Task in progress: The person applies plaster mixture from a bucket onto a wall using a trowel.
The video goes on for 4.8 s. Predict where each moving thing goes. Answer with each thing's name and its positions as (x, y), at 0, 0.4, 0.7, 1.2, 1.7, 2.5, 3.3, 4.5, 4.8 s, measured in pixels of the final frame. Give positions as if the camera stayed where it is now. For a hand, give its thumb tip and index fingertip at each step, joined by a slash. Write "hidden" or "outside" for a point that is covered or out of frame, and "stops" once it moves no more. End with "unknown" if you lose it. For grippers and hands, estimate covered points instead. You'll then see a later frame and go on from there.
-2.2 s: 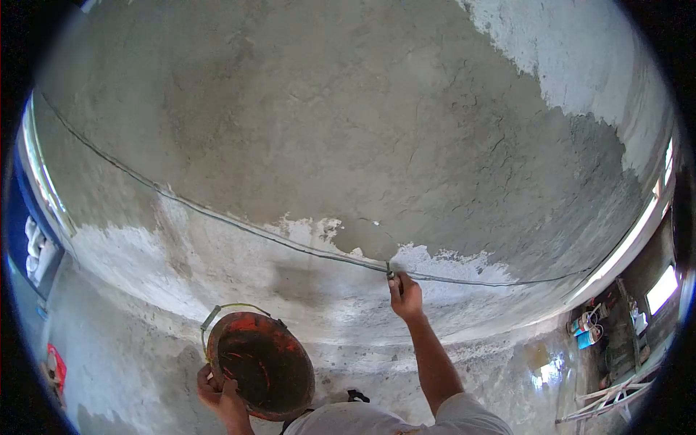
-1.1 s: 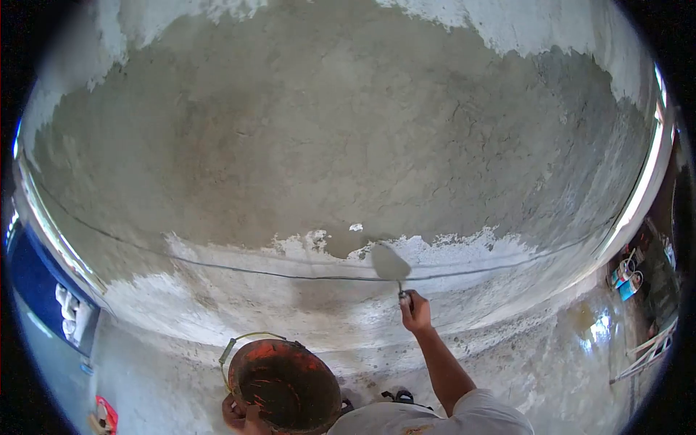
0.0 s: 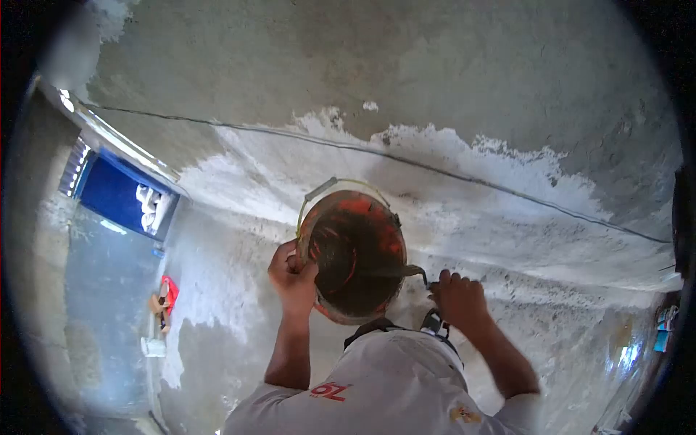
orange plaster bucket: (352, 256) (364, 260) (352, 254) (321, 270) (286, 257) (305, 243) (296, 228) (299, 235) (301, 234)
pointed metal trowel: (407, 271) (399, 254) (384, 251) (331, 302) (332, 266) (404, 147) (417, 160) (426, 152) (441, 160)
left hand: (312, 263)/(303, 244) (321, 268)/(313, 247) (323, 264)/(317, 241) (306, 271)/(309, 254) (254, 263)/(247, 246) (274, 256)/(263, 243) (266, 238)/(259, 224) (271, 245)/(262, 231) (270, 242)/(261, 228)
right hand: (433, 296)/(446, 289) (441, 264)/(440, 253) (414, 261)/(417, 252) (340, 314)/(343, 308) (345, 310)/(351, 291) (410, 195)/(418, 175) (417, 196)/(423, 192) (418, 191)/(423, 194) (429, 193)/(430, 194)

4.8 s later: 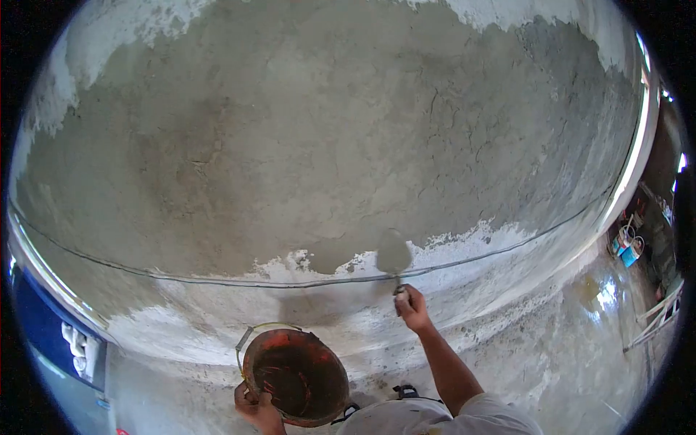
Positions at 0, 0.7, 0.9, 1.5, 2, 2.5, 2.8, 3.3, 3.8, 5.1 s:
orange plaster bucket: (296, 377) (334, 362) (351, 360) (358, 382) (317, 428) outside outside (356, 417) (356, 410) (210, 410)
pointed metal trowel: (396, 266) (415, 325) (400, 347) (391, 380) outside outside (355, 433) (388, 416) (390, 412) (239, 401)
left hand: (268, 394)/(251, 383) (302, 374)/(290, 363) (317, 374)/(303, 365) (323, 396)/(307, 387) outside/(280, 430) outside outside (341, 431)/(330, 423) (332, 421)/(319, 411) (189, 410)/(180, 395)
right hand: (396, 298)/(396, 298) (427, 356)/(429, 347) (417, 375)/(419, 362) (420, 406)/(416, 396) outside outside outside/(380, 434) (406, 427)/(411, 417) (408, 424)/(413, 418) (259, 404)/(251, 394)

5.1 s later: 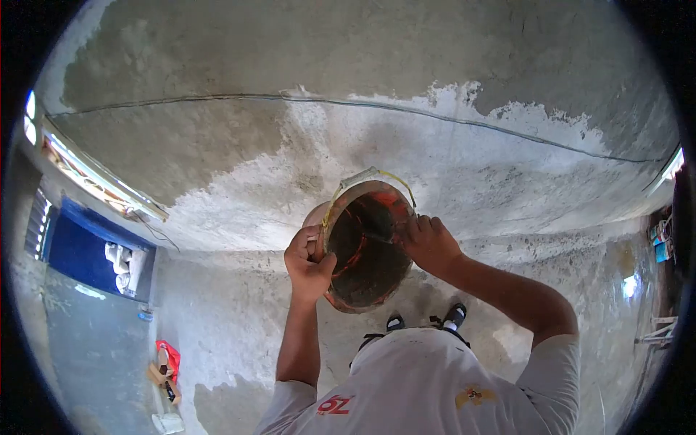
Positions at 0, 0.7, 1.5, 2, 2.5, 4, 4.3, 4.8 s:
orange plaster bucket: (362, 246) (383, 228) (422, 216) (426, 222) (421, 228) (408, 241) (410, 242) (405, 248)
pointed metal trowel: (386, 239) (399, 231) (498, 143) (491, 120) (510, 100) (493, 117) (524, 73) (494, 92)
left hand: (328, 253)/(321, 230) (346, 244)/(333, 223) (388, 232)/(371, 213) (399, 242)/(380, 226) (396, 251)/(377, 237) (383, 261)/(365, 248) (384, 263)/(369, 252) (381, 272)/(360, 260)
right hand: (413, 239)/(406, 226) (427, 265)/(425, 248) (517, 174)/(522, 162) (511, 153)/(512, 148) (530, 132)/(530, 127) (515, 142)/(519, 139) (543, 104)/(542, 105) (520, 114)/(522, 109)

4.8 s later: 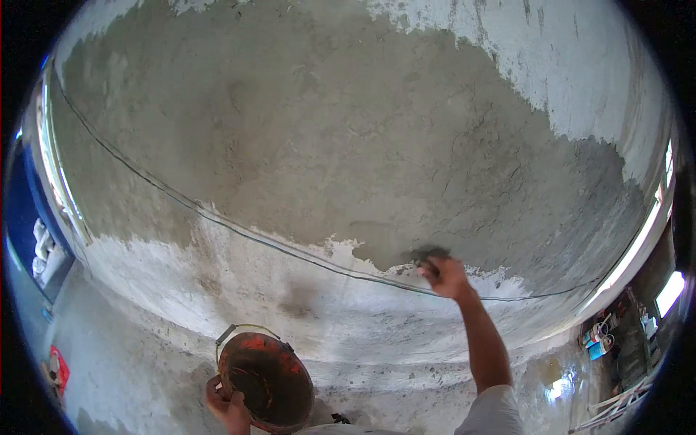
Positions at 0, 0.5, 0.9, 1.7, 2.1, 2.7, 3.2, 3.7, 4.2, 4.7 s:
orange plaster bucket: (266, 382) (262, 381) (254, 381) (230, 375) (214, 380) (191, 378) (202, 367) (265, 364) (281, 364) (269, 365)
pointed metal trowel: (400, 248) (382, 267) (441, 191) (270, 383) (240, 370) (206, 405) (225, 376) (366, 314) (379, 273) (408, 257)
left hand: (239, 396)/(223, 379) (233, 396)/(218, 378) (224, 392)/(211, 376) (206, 380)/(200, 358) (187, 380)/(183, 361) (175, 387)/(171, 368) (170, 378)/(157, 356) (232, 370)/(221, 349) (252, 376)/(238, 358) (241, 375)/(229, 358)
right hand: (421, 273)/(426, 267) (405, 288)/(413, 282) (465, 238)/(472, 236) (299, 414)/(303, 401) (263, 381)/(262, 370) (212, 414)/(216, 406) (249, 407)/(253, 393) (377, 352)/(383, 347) (394, 307)/(399, 304) (420, 295)/(423, 296)

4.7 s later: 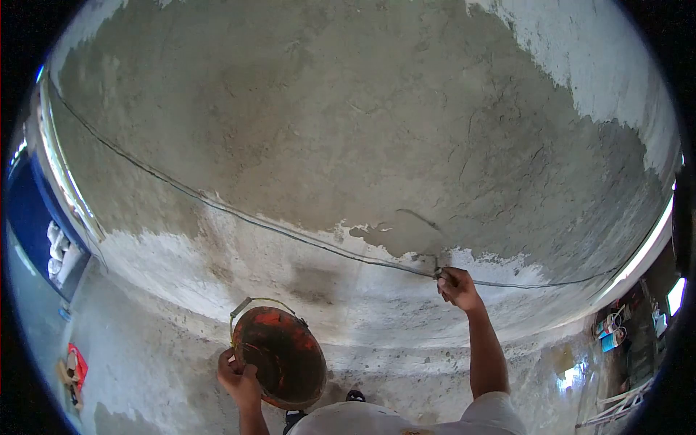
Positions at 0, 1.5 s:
pointed metal trowel: (424, 243) (294, 334)
right hand: (436, 283)/(439, 284) (315, 332)/(314, 324)

